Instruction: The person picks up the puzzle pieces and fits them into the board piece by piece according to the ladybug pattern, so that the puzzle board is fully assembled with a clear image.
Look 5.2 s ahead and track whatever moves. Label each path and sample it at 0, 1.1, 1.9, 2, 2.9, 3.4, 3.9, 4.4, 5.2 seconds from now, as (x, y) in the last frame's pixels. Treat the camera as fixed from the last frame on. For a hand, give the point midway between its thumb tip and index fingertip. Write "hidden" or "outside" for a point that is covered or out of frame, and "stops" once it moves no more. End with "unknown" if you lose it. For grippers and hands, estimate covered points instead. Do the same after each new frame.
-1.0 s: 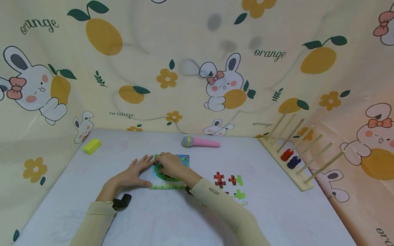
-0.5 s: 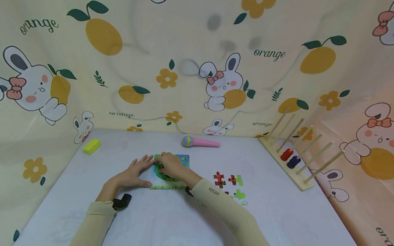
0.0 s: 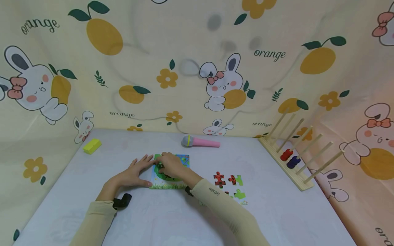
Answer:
right hand: (161, 169) (159, 186) unknown

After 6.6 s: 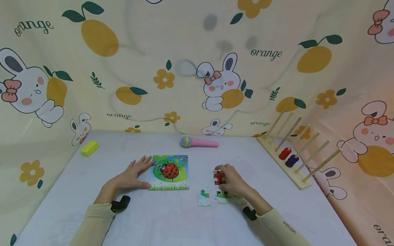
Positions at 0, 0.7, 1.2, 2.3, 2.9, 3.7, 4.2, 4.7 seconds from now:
red black-spotted puzzle piece: (219, 178) (220, 177) (220, 176) (192, 165) (173, 167) (169, 169) stops
right hand: (220, 178) (221, 178) (221, 178) (191, 166) (175, 167) (171, 170) stops

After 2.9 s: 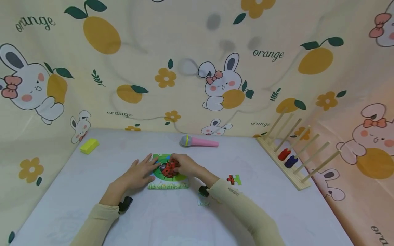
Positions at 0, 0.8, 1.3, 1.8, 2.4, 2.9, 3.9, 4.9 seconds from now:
right hand: (175, 167) (171, 169) (169, 171) (169, 171) (169, 169) (170, 170) (169, 182) (169, 183)

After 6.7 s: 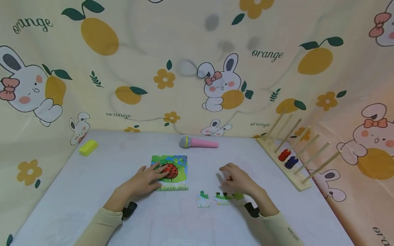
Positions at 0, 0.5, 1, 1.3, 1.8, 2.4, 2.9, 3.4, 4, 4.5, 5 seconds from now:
red and green puzzle piece: (234, 181) (234, 181) (233, 180) (233, 181) (234, 181) (234, 180) (224, 172) (191, 167) (178, 168) stops
right hand: (223, 177) (238, 177) (237, 178) (238, 178) (238, 180) (238, 180) (227, 171) (195, 166) (183, 168) (180, 170) (179, 170)

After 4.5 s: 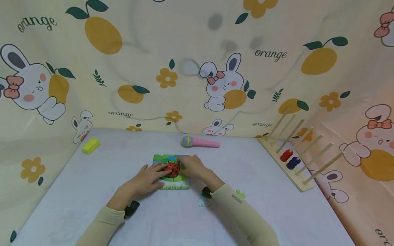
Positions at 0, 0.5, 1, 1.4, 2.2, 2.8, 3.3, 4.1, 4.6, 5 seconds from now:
right hand: (182, 169) (181, 169) (181, 170) (181, 171) (181, 172) (182, 171) (180, 181) unknown

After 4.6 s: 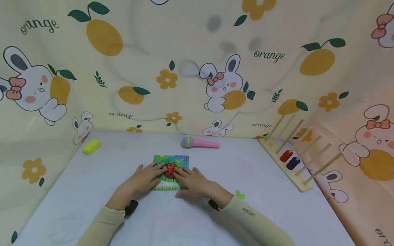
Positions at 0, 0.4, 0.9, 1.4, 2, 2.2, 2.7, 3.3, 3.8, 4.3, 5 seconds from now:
white and green corner puzzle piece: (204, 202) (204, 202) (204, 202) (204, 202) (204, 202) (203, 199) (203, 199) (203, 199) (202, 199) (190, 195) (163, 176)
left hand: (167, 175) (158, 171) (158, 174) unknown
right hand: (179, 183) (178, 184) (175, 184) (175, 184) (201, 195) (206, 197) (207, 199) (207, 200) (205, 198) (194, 190) (168, 173)

